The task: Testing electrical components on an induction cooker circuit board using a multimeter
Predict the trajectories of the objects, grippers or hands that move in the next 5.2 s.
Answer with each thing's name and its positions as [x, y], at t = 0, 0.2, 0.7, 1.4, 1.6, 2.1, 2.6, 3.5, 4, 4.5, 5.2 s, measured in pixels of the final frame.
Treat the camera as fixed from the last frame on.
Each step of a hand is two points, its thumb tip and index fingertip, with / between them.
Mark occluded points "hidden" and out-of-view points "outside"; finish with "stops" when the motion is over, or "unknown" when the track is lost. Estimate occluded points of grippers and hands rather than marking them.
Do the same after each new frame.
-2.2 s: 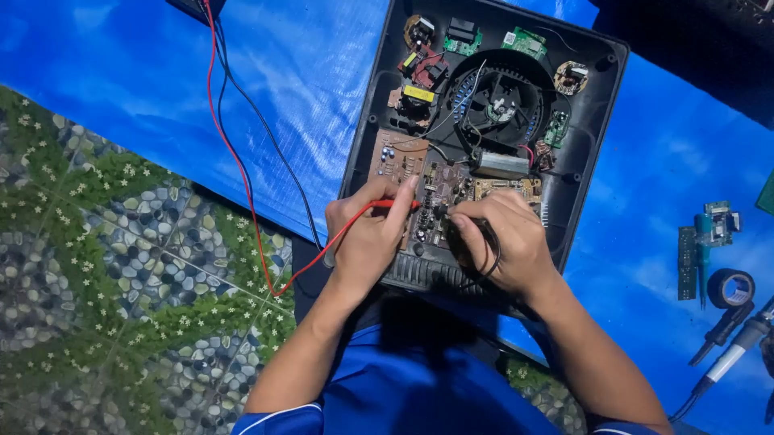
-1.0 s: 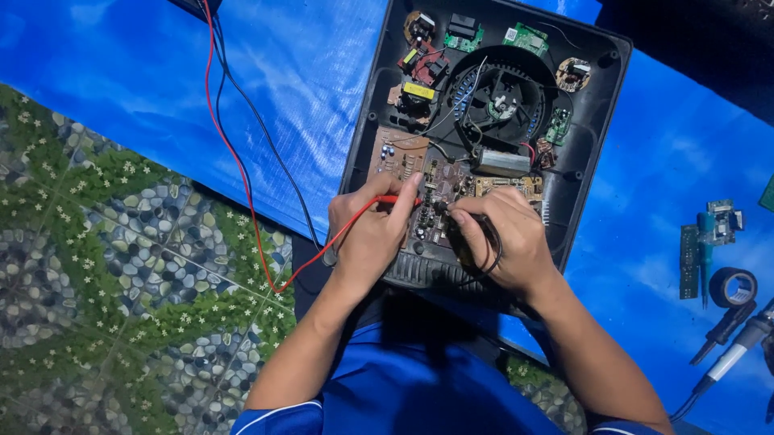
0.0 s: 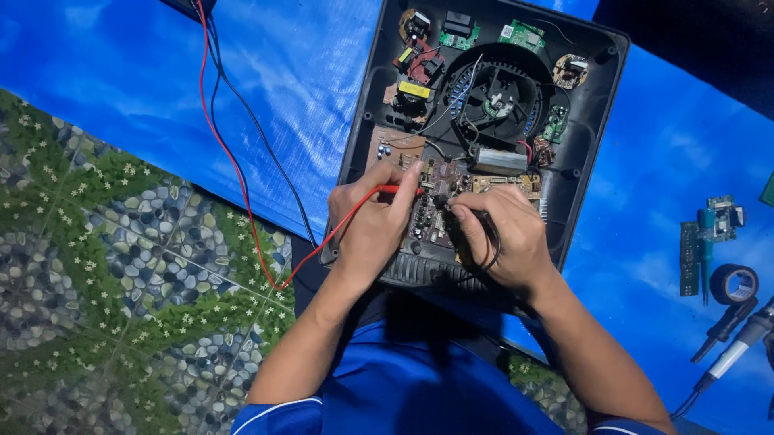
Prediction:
red multimeter probe: [395, 188] [392, 188] [392, 189] [389, 189] [385, 186] [380, 181] [370, 183] [357, 190] [358, 192] [398, 202] [418, 203]
black multimeter probe: [466, 211] [466, 210] [466, 210] [465, 212] [471, 199] [472, 186] [503, 208] hidden hidden [473, 256] [491, 231]
left hand: [417, 165]/[407, 194] [414, 165]/[406, 194] [416, 165]/[408, 193] [412, 162]/[407, 191] [406, 160]/[404, 186] [402, 153]/[398, 180] [395, 153]/[393, 182] [377, 164]/[371, 191] [378, 165]/[374, 191] [427, 176]/[416, 205] [445, 181]/[432, 209]
right hand: [457, 205]/[453, 203] [459, 204]/[452, 202] [456, 203]/[452, 201] [462, 206]/[454, 202] [481, 198]/[466, 190] [483, 191]/[472, 182] [514, 218]/[505, 207] [402, 363]/[391, 341] [398, 382]/[391, 370] [476, 281]/[481, 279] [510, 240]/[502, 233]

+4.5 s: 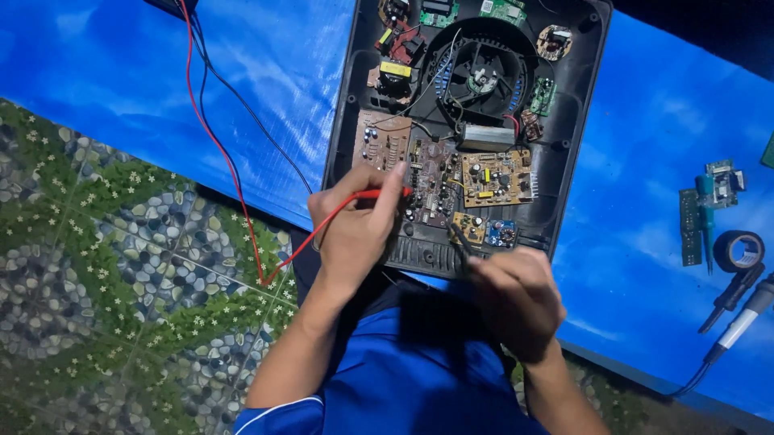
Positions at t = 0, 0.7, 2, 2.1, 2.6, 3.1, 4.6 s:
red multimeter probe: [377, 193] [400, 194] [414, 203] [415, 202] stops
black multimeter probe: [463, 245] [477, 218] stops
left hand: [404, 166]/[396, 195] [425, 170]/[415, 199] [441, 181]/[430, 207] stops
right hand: [467, 270]/[472, 268] [496, 226]/[489, 219] stops

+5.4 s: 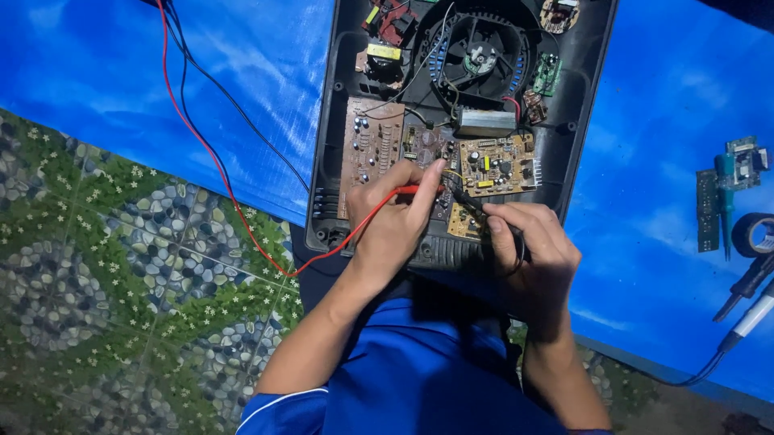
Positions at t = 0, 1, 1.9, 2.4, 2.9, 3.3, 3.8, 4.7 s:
red multimeter probe: [411, 190] [426, 177] [429, 175] [428, 172] [435, 165] [434, 161] [433, 160] [435, 139]
left hand: [443, 163]/[431, 194] [452, 154]/[431, 186] [459, 153]/[433, 186] [452, 146]/[436, 182] [457, 148]/[437, 174] [456, 147]/[436, 173] [456, 144]/[435, 173] [463, 130]/[436, 156]

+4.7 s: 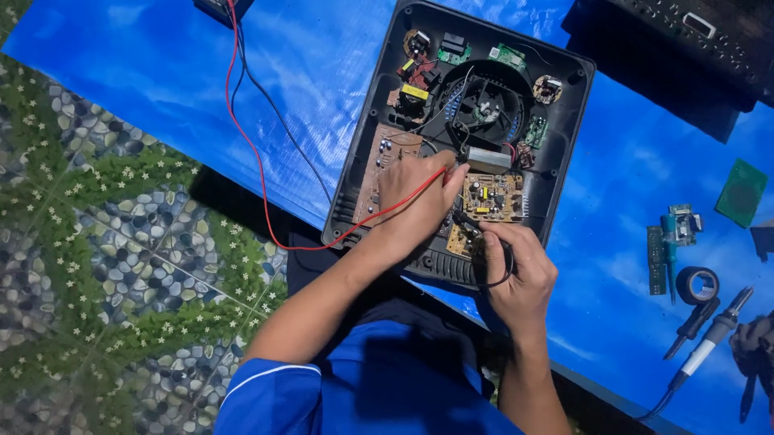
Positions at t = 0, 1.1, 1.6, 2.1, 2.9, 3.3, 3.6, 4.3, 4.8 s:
red multimeter probe: [441, 173] [449, 186] [439, 188] [422, 174] [430, 176] [428, 172] [425, 167] [429, 180] [427, 184]
left hand: [465, 167]/[440, 187] [472, 177]/[451, 200] [463, 177]/[441, 199] [452, 155]/[431, 182] [457, 161]/[439, 189] [456, 161]/[432, 188] [454, 152]/[429, 184] [458, 164]/[439, 193] [454, 167]/[436, 195]

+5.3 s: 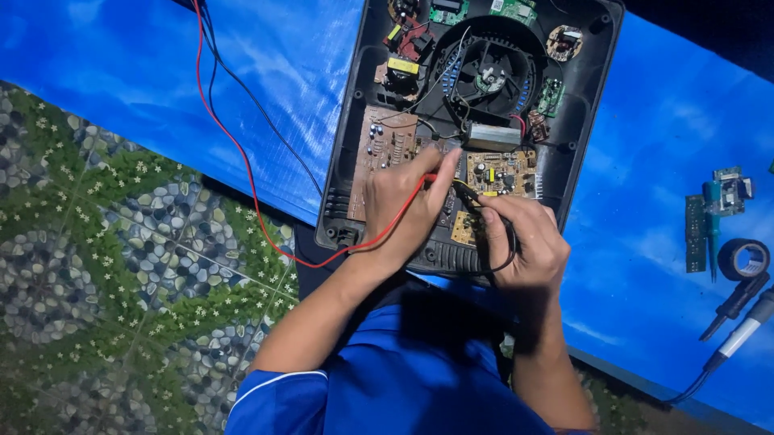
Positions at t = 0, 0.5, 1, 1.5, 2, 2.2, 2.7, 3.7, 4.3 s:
red multimeter probe: [429, 178] [432, 159] [431, 148] [426, 135] [423, 134] [425, 136] [426, 135] [418, 142] [419, 143]
black multimeter probe: [470, 198] [472, 198] [471, 196] [469, 197] [469, 195] [466, 196] [481, 201] [475, 172] [477, 173]
left hand: [458, 154]/[439, 186] [456, 137]/[437, 171] [456, 131]/[433, 162] [450, 119]/[428, 153] [448, 114]/[425, 151] [452, 117]/[428, 152] [452, 116]/[430, 153] [449, 119]/[431, 158] [446, 120]/[427, 159]
right hand: [487, 210]/[483, 201] [488, 209]/[484, 202] [488, 208]/[481, 201] [486, 206]/[482, 199] [486, 207]/[480, 199] [481, 208]/[477, 201] [497, 215]/[491, 207] [486, 167]/[479, 166] [484, 168]/[478, 169]

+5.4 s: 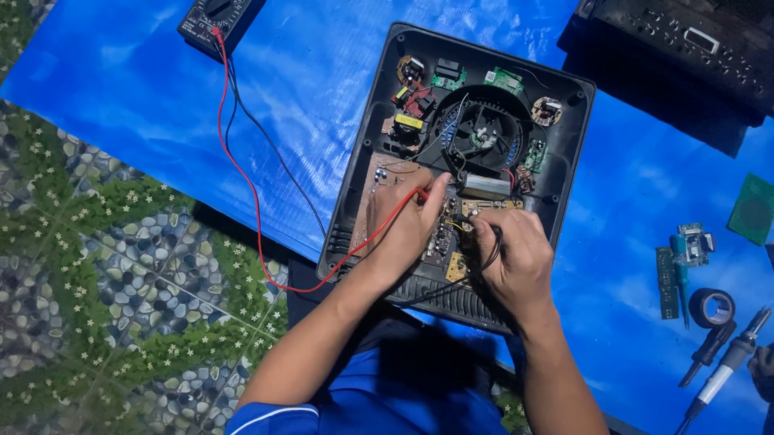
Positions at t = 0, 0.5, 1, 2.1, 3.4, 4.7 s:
red multimeter probe: [422, 195] [422, 192] [421, 193] [433, 190] [435, 192] [438, 194]
left hand: [446, 176]/[426, 207] [447, 174]/[428, 205] [445, 176]/[430, 204] [462, 172]/[446, 201] [465, 175]/[449, 200] [466, 179]/[451, 201]

